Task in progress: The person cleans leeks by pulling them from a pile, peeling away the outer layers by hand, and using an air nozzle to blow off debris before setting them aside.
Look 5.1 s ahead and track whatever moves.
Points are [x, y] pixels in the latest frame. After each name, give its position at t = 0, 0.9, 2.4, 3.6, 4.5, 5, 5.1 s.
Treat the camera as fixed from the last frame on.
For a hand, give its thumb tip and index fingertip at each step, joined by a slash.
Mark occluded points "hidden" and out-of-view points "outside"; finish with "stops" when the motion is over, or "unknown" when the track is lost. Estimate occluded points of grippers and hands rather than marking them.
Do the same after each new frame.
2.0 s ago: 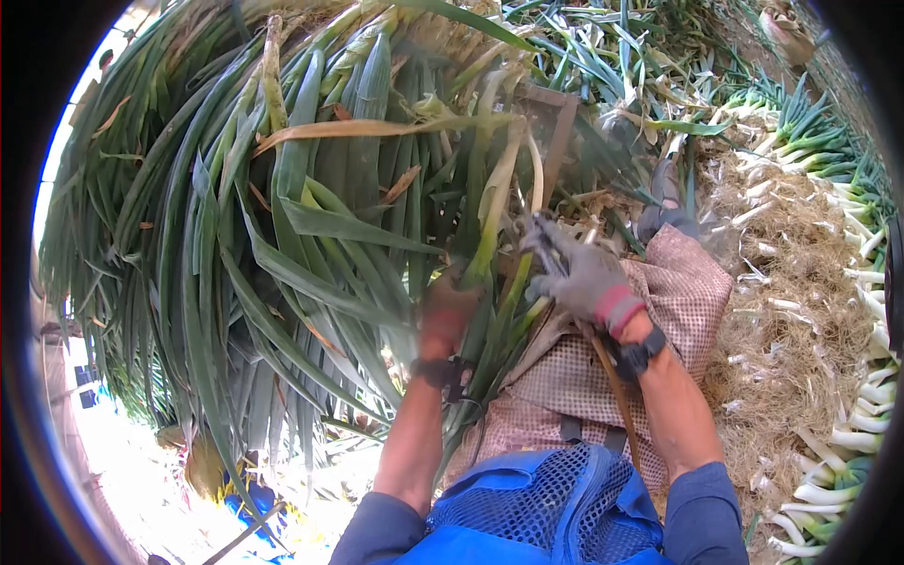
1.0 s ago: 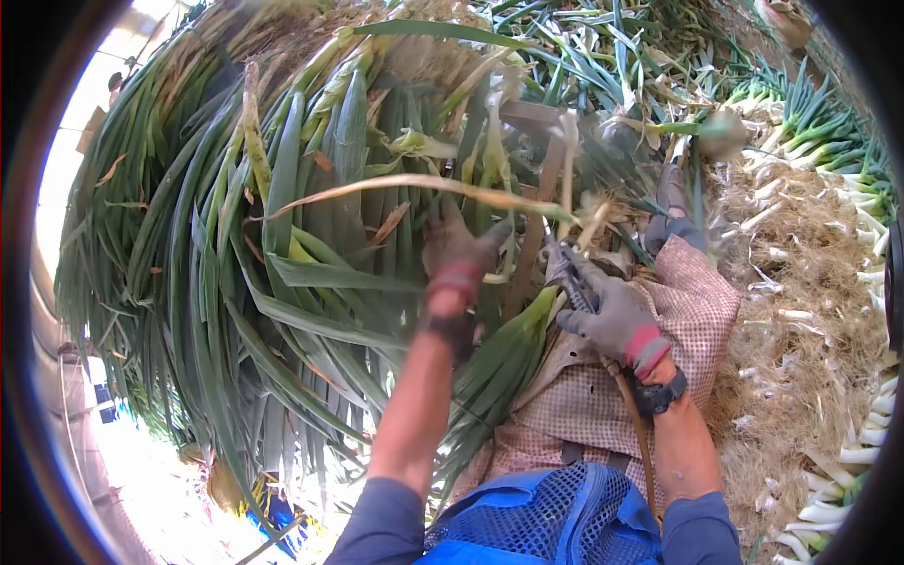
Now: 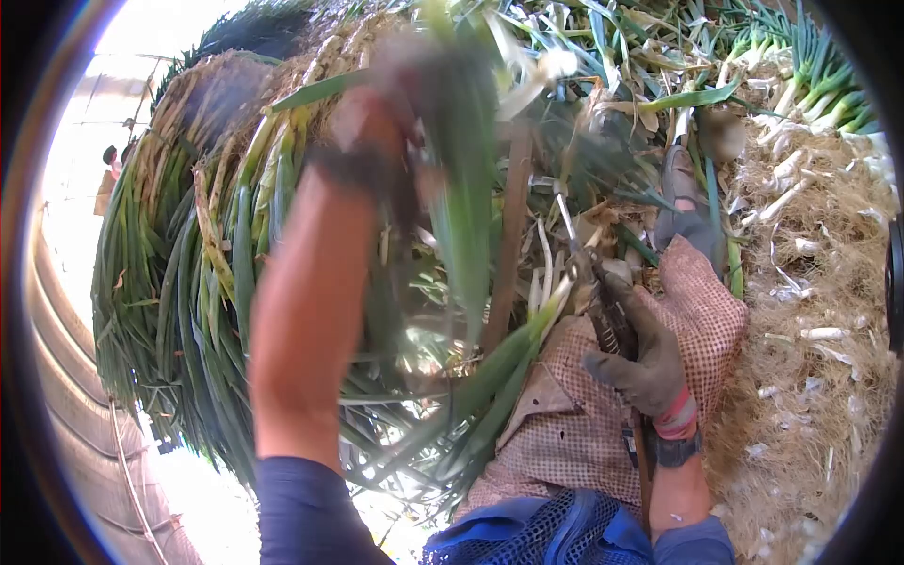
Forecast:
metal air nozzle with hose: [600, 299] [597, 310] [317, 460] [233, 334] [252, 340] [319, 406] [389, 412]
bunch of loose leek leaves: [459, 141] [468, 159] hidden hidden hidden hidden hidden
slender leek: [218, 261] [218, 261] [280, 344] [253, 348] [264, 362] [236, 377] [297, 355]
left hand: [492, 135]/[485, 126] [427, 161]/[423, 153] [345, 398]/[331, 379] [267, 375]/[264, 351] [287, 395]/[278, 362] [272, 398]/[263, 365] [324, 371]/[314, 351]
right hand: [593, 356]/[614, 280] [586, 373]/[611, 296] [347, 495]/[299, 424] [255, 375]/[227, 305] [273, 381]/[247, 310] [374, 492]/[340, 385] [421, 482]/[405, 370]

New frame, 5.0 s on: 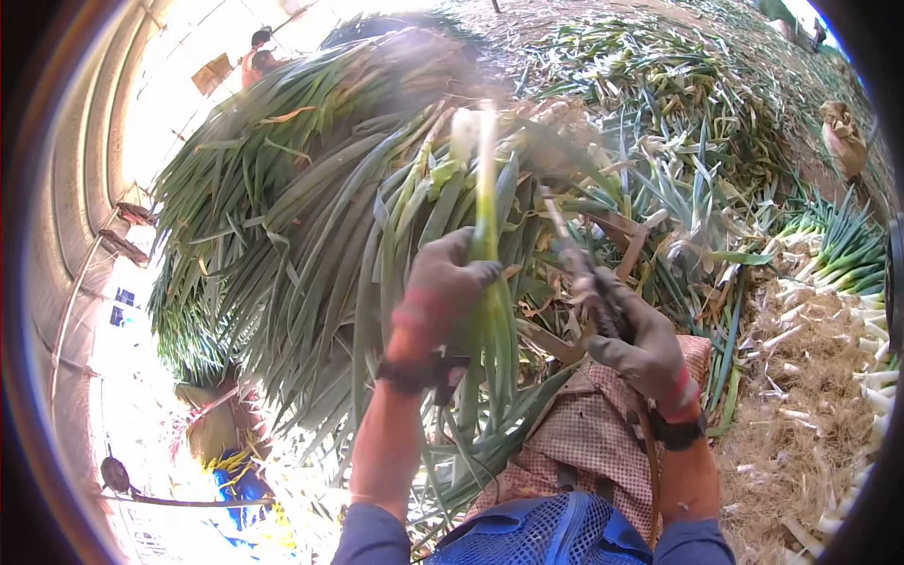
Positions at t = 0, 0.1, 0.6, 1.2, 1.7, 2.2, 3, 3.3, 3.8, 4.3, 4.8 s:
metal air nozzle with hose: [585, 275] [609, 303] [589, 289] [676, 208] [557, 284] [498, 287] [495, 314] [478, 295] [459, 263] [494, 318] [489, 278]
slender leek: [487, 240] [549, 254] [582, 300] [588, 306] [546, 294] stops
slender leek: hidden hidden [428, 179] [428, 179] [437, 225] [444, 259] [433, 268] [428, 275] [430, 287] [444, 302] [462, 308]
left hand: [502, 271]/[500, 250] [544, 278]/[539, 264] [581, 344]/[575, 324] [583, 312]/[572, 285] [451, 245]/[430, 230] [467, 290]/[445, 275] [443, 299]/[438, 272] [443, 309]/[437, 272] [441, 325]/[433, 283] [456, 339]/[440, 294] [474, 353]/[449, 307]
right hand: [589, 346]/[592, 275] [615, 351]/[621, 287] [604, 334]/[606, 277] [671, 219]/[666, 187] [563, 341]/[562, 279] [509, 334]/[504, 270] [519, 359]/[504, 296] [499, 346]/[488, 281] [468, 299]/[469, 243] [513, 374]/[508, 305] [494, 321]/[490, 258]

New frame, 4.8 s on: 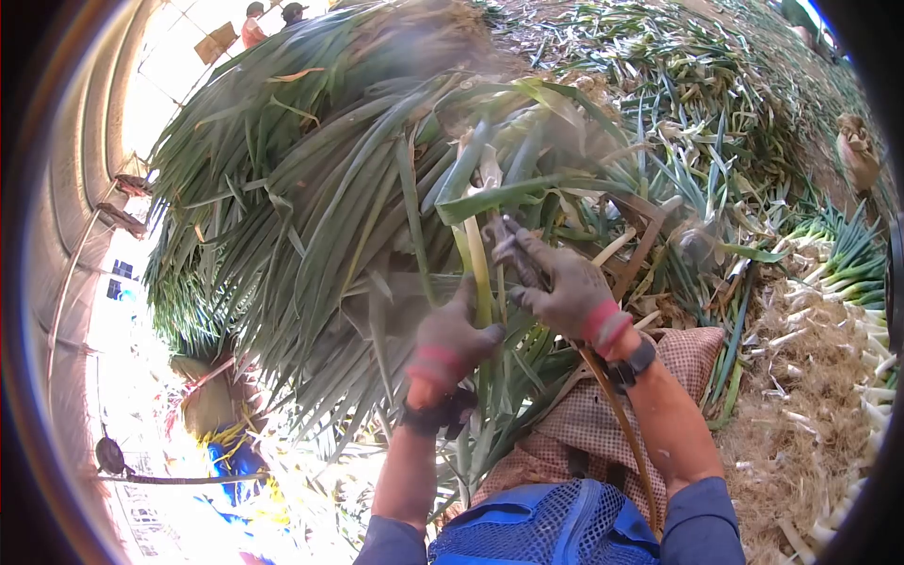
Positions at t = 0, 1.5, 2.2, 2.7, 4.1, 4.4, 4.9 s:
metal air nozzle with hose: [516, 251] [641, 270] [570, 276] [549, 203] [639, 278] [657, 275] [620, 294]
slender leek: [480, 282] [612, 294] hidden hidden hidden hidden hidden
slender leek: hidden [480, 155] [469, 239] [492, 208] [623, 283] [611, 285] [625, 309]
left hand: [492, 331]/[466, 281] [488, 177]/[468, 148] [478, 308]/[455, 280] [503, 242]/[476, 206] [602, 311]/[596, 301] [586, 283]/[570, 272] [598, 328]/[593, 325]
right hand: [519, 298]/[517, 230] [633, 309]/[648, 258] [562, 335]/[563, 260] [546, 243]/[554, 192] [637, 304]/[644, 258] [652, 304]/[664, 261] [625, 319]/[630, 273]

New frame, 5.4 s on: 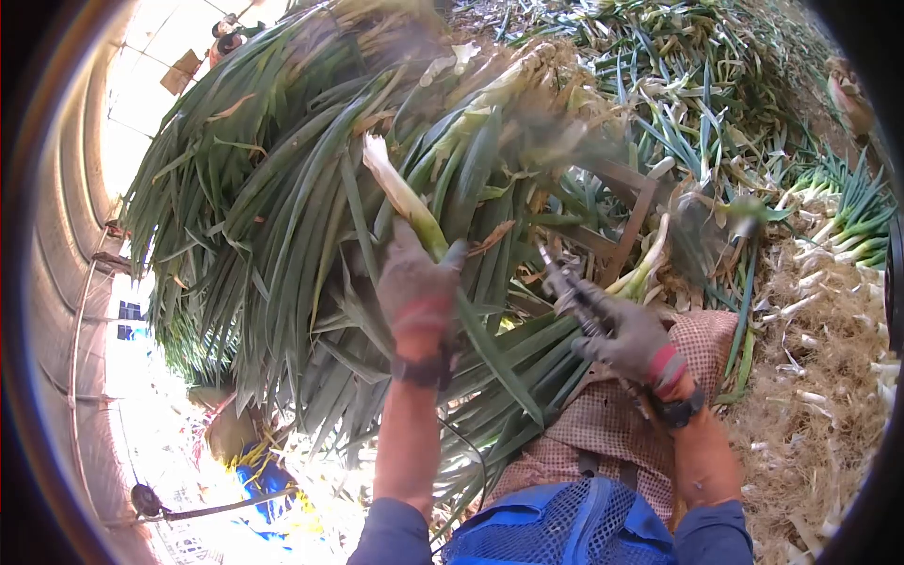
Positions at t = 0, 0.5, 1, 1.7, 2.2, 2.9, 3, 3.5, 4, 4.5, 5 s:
metal air nozzle with hose: [575, 297] [607, 308] [573, 253] [554, 113] [573, 173] [569, 234] [570, 199] [561, 307] [573, 212] [579, 226] [584, 295]
peeled leek leaf with white sheath: [438, 254] [589, 142] hidden hidden hidden hidden hidden hidden hidden hidden hidden
thick leek: [449, 141] [449, 141] [481, 143] [497, 116] [516, 122] [526, 202] [527, 206] [524, 214] [524, 230] [525, 234] [536, 254]
left hand: [452, 248]/[417, 225] [467, 111]/[439, 93] [470, 178]/[447, 155] [483, 167]/[459, 130] [505, 179]/[483, 146] [511, 267]/[488, 241] [514, 270]/[489, 244] [515, 270]/[488, 245] [514, 282]/[488, 256] [520, 290]/[492, 265] [520, 306]/[496, 271]
right hand: [581, 347]/[583, 279] [595, 349]/[601, 287] [565, 302]/[577, 231] [539, 126]/[557, 102] [563, 203]/[572, 158] [564, 272]/[576, 216] [563, 231]/[577, 185] [564, 351]/[570, 282] [568, 244]/[580, 195] [570, 258]/[583, 209] [580, 332]/[587, 276]

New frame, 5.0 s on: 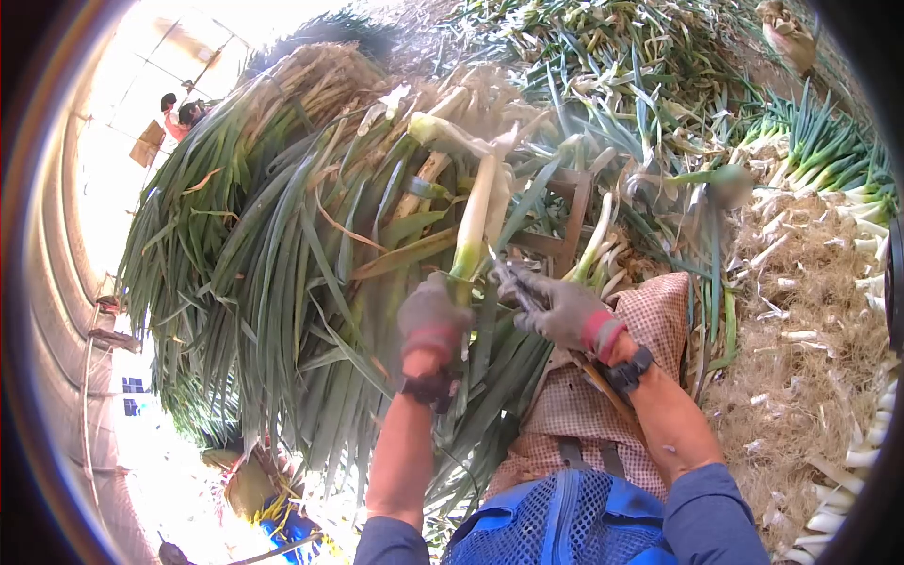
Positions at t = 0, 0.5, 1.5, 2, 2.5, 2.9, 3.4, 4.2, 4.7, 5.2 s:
metal air nozzle with hose: [518, 288] [535, 335] [519, 252] [538, 276] [555, 334] [558, 234] [572, 285] [604, 234] [606, 241] [611, 235]
thick leek: [465, 261] [464, 282] [468, 281] [472, 295] [456, 282] [419, 304] [508, 326] [550, 340] stops
peeled leek leaf with white sheath: hidden hidden hidden hidden hidden hidden hidden [514, 237] [547, 243] [556, 195]
left hand: [469, 312]/[444, 286] [459, 312]/[446, 296] [483, 305]/[464, 281] [479, 313]/[461, 303] [462, 305]/[455, 287] [422, 326]/[424, 300] [515, 349]/[501, 339] [552, 348]/[534, 315] [551, 288]/[533, 263] [530, 241]/[529, 224]
right hand: [519, 321]/[520, 272] [546, 376]/[544, 316] [517, 275]/[523, 234] [535, 308]/[543, 262] [556, 380]/[554, 319] [557, 255]/[550, 217] [577, 316]/[573, 265] [602, 259]/[608, 219] [604, 268]/[605, 225] [616, 265]/[618, 219]

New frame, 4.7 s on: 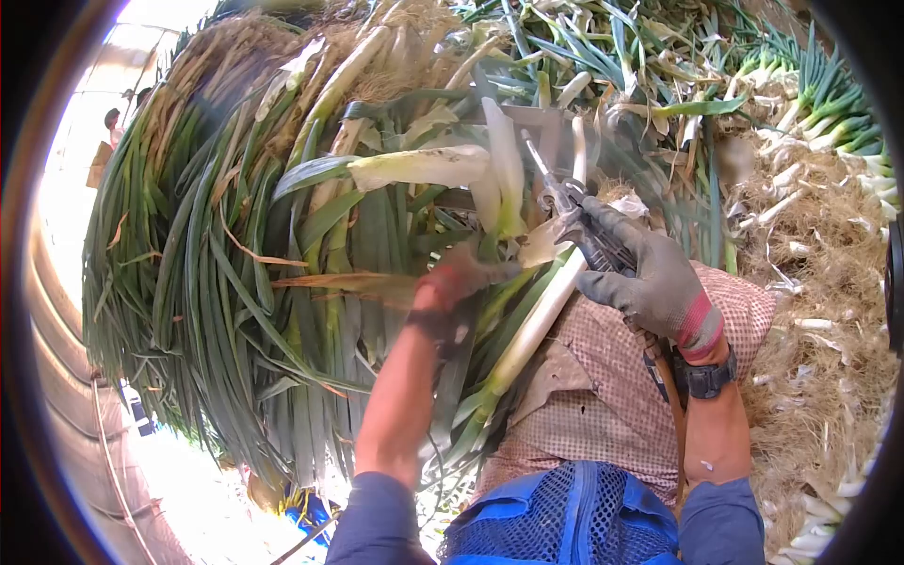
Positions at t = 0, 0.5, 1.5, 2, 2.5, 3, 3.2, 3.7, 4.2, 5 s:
metal air nozzle with hose: [586, 230] [595, 224] [526, 282] [520, 251] [515, 241] [588, 231] [608, 199] [599, 196] [609, 180] [611, 218]
thick leek: [511, 360] [511, 360] [454, 268] [451, 359] [451, 359] [451, 359] [451, 359] [451, 359] [456, 348] [464, 331]
peeled leek leaf with white sheath: [506, 219] [509, 161] [470, 99] [470, 99] [470, 99] hidden hidden hidden hidden hidden
bunch of leek peelings: [395, 169] [395, 169] [395, 169] [395, 169] [358, 97] [573, 17] [497, 133] hidden hidden hidden
left hand: [518, 274]/[494, 235] [481, 225]/[478, 199] [474, 271]/[445, 256] [380, 183]/[335, 155] [322, 120]/[316, 123] outside [469, 80]/[435, 78] [453, 109]/[451, 114] [539, 181]/[521, 179] [492, 321]/[475, 323]
right hand: [584, 277]/[585, 203] [602, 277]/[605, 195] [551, 335]/[535, 255] [534, 313]/[529, 225] [524, 300]/[516, 211] [560, 263]/[576, 195] [599, 232]/[615, 175] [594, 244]/[605, 175] [612, 239]/[623, 171] [599, 265]/[606, 192]

